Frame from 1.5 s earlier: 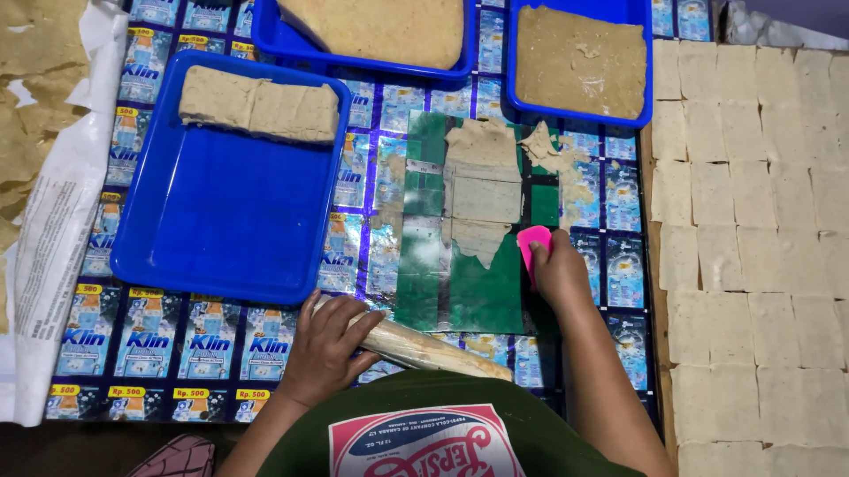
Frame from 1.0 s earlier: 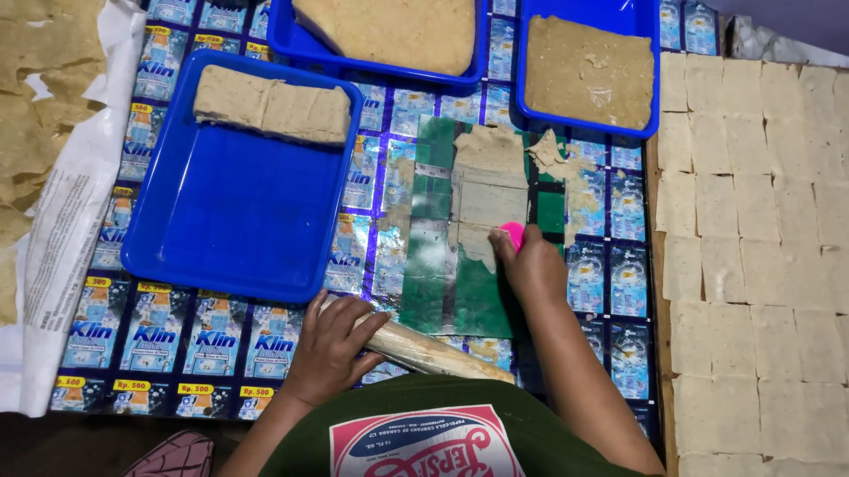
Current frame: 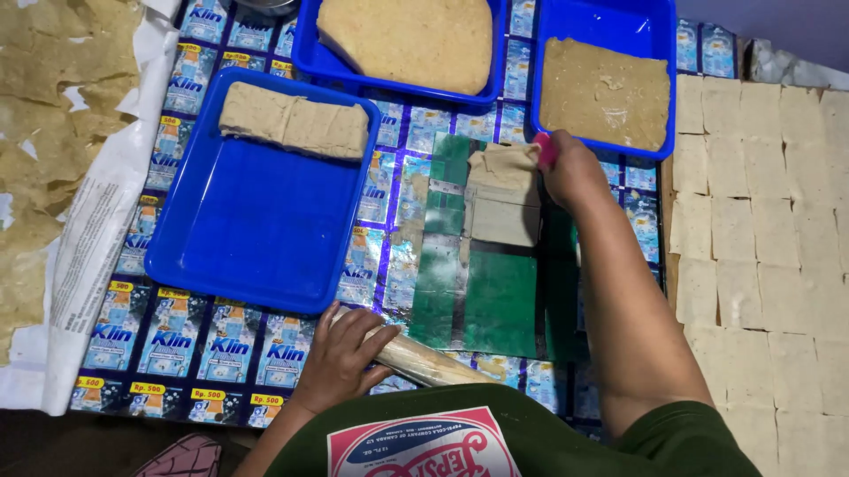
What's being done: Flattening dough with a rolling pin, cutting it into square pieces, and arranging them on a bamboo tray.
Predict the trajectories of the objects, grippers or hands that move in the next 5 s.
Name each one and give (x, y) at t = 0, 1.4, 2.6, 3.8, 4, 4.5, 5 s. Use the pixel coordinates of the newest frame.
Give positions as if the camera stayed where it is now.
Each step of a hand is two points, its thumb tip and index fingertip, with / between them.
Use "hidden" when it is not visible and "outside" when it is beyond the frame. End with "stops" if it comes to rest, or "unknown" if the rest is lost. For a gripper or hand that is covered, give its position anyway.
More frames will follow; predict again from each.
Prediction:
pink plastic spatula: (549, 158) (576, 239) (553, 276) (550, 284) (533, 274) (557, 282) (568, 283)
plastic-wrapped rolling pin: (417, 359) (441, 357) (476, 370) stops
cut rectangular dough piece: (504, 221) (504, 221) (515, 237) (524, 239) (508, 234) (504, 235) (520, 258)
ragged sheet of dough: (505, 168) (527, 182) stops
left hand: (391, 368)/(395, 327) (406, 354)/(408, 315) (482, 242)/(493, 236) (498, 204)/(506, 212) (495, 207)/(503, 226) (504, 227)/(497, 223) (521, 252)/(513, 237)
right hand: (537, 158)/(550, 151) (564, 251)/(571, 250) (549, 284)/(545, 287) (548, 290)/(540, 296) (529, 294)/(532, 296) (549, 301)/(556, 304) (556, 275)/(524, 271)

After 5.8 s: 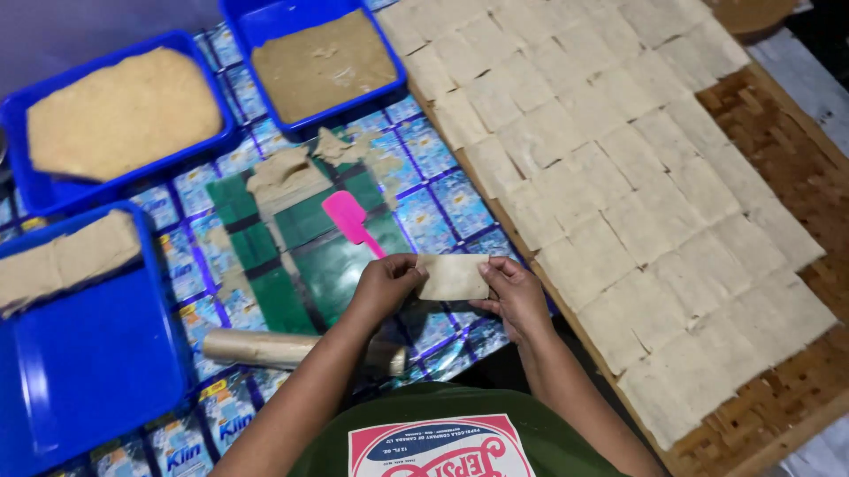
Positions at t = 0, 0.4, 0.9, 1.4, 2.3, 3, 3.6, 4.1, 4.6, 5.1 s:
pink plastic spatula: (356, 228) (356, 228) (356, 228) (356, 228) (356, 228) (362, 207) (326, 231) (336, 175) (295, 193) (344, 165)
plastic-wrapped rolling pin: (304, 352) (304, 352) (304, 352) (304, 352) (304, 352) (292, 325) (292, 318) (288, 315) (282, 313) (281, 313)
cut rectangular dough piece: (454, 277) (585, 264) (781, 259) (807, 289) (808, 271) hidden hidden hidden hidden hidden
ragged sheet of dough: (285, 178) (285, 178) (285, 178) (285, 178) (285, 178) (285, 178) (285, 178) (277, 151) (289, 149) (288, 150)
left hand: (421, 277)/(424, 268) (546, 255)/(544, 249) (675, 284)/(679, 262) (575, 294)/(585, 277) (358, 307)/(356, 284) (285, 330)/(265, 300) (283, 321)/(266, 293) (279, 318)/(263, 291) stops
right hand: (486, 269)/(485, 266) (613, 270)/(610, 268) (809, 276)/(816, 276) (833, 313)/(836, 312) (706, 249)/(707, 235) (378, 227)/(374, 201) (343, 234)/(319, 232) (335, 183)/(331, 179) (306, 206)/(283, 186) (330, 174)/(322, 156)

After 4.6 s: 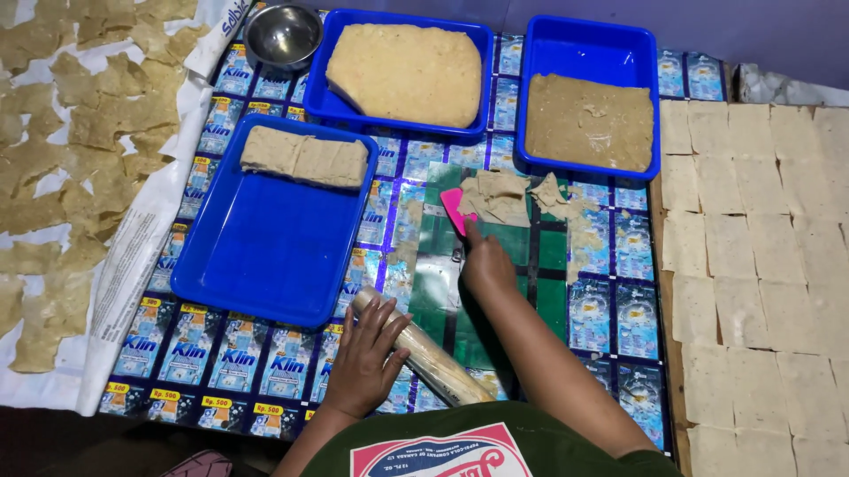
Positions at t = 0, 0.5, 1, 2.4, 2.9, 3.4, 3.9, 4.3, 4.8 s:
pink plastic spatula: (463, 225) (521, 227) (567, 231) (528, 209) (601, 269) stops
plastic-wrapped rolling pin: (421, 354) (420, 352) (423, 353) (415, 350) (480, 339) (511, 176) (506, 187) stops
left hand: (410, 349)/(408, 316) (407, 348)/(406, 316) (404, 348)/(403, 315) (408, 359)/(397, 313) (431, 356)/(425, 311) (492, 188)/(472, 162) (464, 172)/(455, 175) (465, 180)/(457, 181) (464, 180)/(455, 181)
right hand: (478, 253)/(468, 223) (522, 243)/(523, 222) (573, 240)/(567, 223) (549, 232)/(534, 209) (532, 327)/(530, 314) (550, 163)/(565, 176) (545, 172)/(552, 187) (547, 177)/(555, 194) (542, 179)/(550, 192)

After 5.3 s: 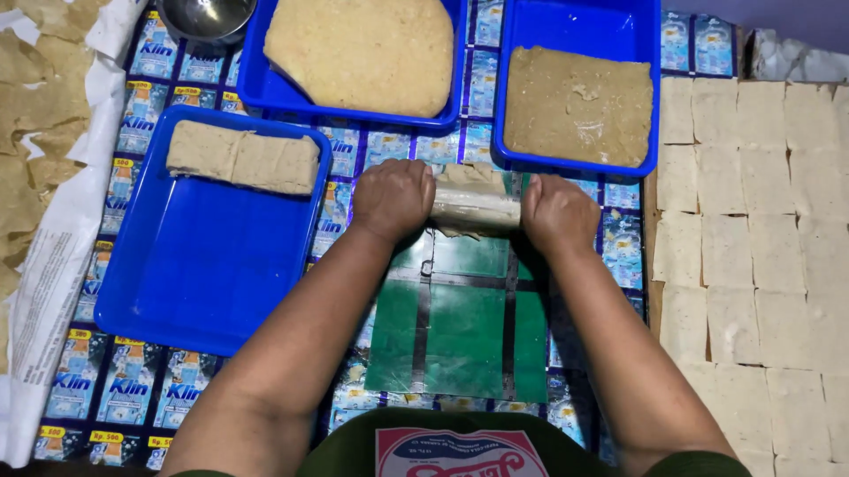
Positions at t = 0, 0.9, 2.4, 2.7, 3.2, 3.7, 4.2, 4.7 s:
plastic-wrapped rolling pin: (475, 208) (468, 218) (464, 244) (462, 244) (454, 280) (446, 323) (447, 266) (453, 265)
ragged sheet of dough: (472, 201) (469, 207) (459, 222) (461, 212) (451, 238) (446, 261) (452, 237) (457, 237)
left hand: (432, 171)/(417, 180) (423, 196)/(413, 198) (419, 190)/(413, 150) (415, 208)/(415, 166) (413, 266)/(407, 225) (392, 320)/(398, 300) (422, 235)/(417, 199) (426, 239)/(416, 200)
right hand: (533, 180)/(540, 199) (518, 200)/(526, 208) (508, 183)/(525, 148) (502, 205)/(507, 169) (490, 264)/(494, 226) (500, 339)/(492, 301) (482, 247)/(513, 220) (480, 253)/(506, 216)

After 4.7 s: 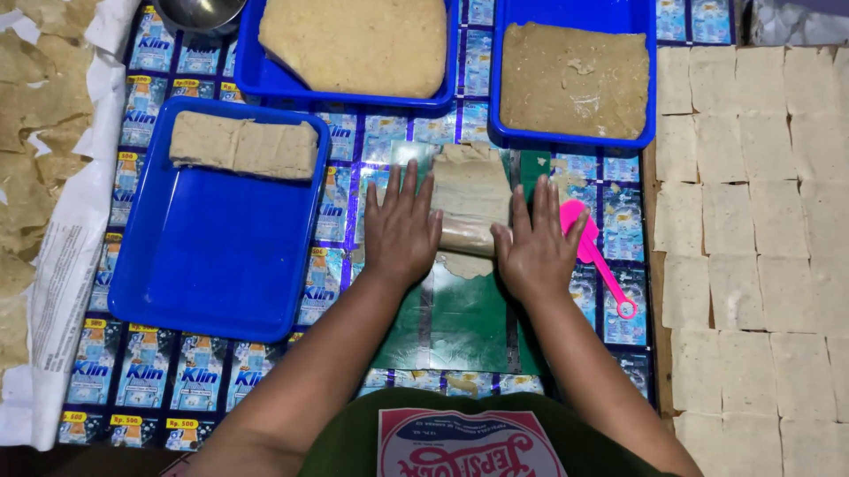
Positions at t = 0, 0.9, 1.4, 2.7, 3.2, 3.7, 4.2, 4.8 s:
plastic-wrapped rolling pin: (467, 237) (459, 189) (457, 226) (457, 211) (506, 276) (556, 282) (556, 287) (459, 224)
ragged sheet of dough: (471, 208) (466, 216) (465, 206) (466, 200) (493, 208) (498, 219) (496, 220) (469, 204)
left hand: (440, 212)/(429, 175) (416, 127)/(400, 87) (423, 212)/(417, 179) (418, 185)/(412, 166) (489, 286)/(498, 239) (557, 207)/(563, 167) (566, 196)/(562, 153) (426, 188)/(420, 157)
right hand: (493, 225)/(518, 188) (492, 124)/(517, 82) (488, 214)/(500, 175) (488, 210)/(494, 180) (535, 326)/(546, 277) (580, 317)/(611, 279) (569, 324)/(591, 294) (490, 200)/(507, 170)

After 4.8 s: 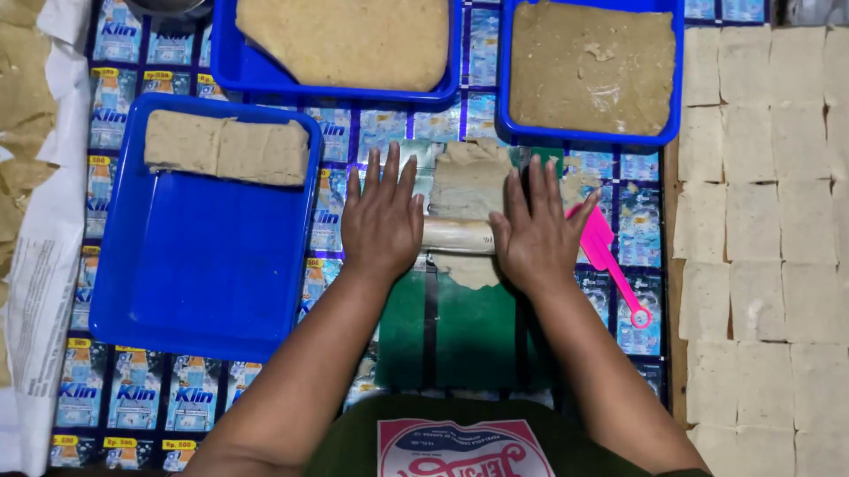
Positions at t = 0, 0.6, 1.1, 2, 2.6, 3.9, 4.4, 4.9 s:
pink plastic spatula: (608, 258) (608, 258) (608, 258) (599, 249) (575, 257) (542, 300) (521, 309) (512, 264)
plastic-wrapped rolling pin: (459, 236) (458, 215) (451, 283) (427, 347) (425, 345) (410, 366) (413, 377) (405, 369)
left hand: (422, 197)/(414, 159) (417, 168)/(405, 120) (400, 292)/(401, 259) (396, 344)/(387, 302) (394, 340)/(385, 301) (389, 343)/(374, 312) (393, 346)/(376, 319) (391, 339)/(376, 314)
right hand: (494, 209)/(513, 173) (486, 182)/(496, 136) (538, 259)/(532, 245) (558, 248)/(559, 240) (531, 249)/(531, 253) (524, 268)/(544, 271) (512, 271)/(527, 266) (505, 222)/(521, 220)

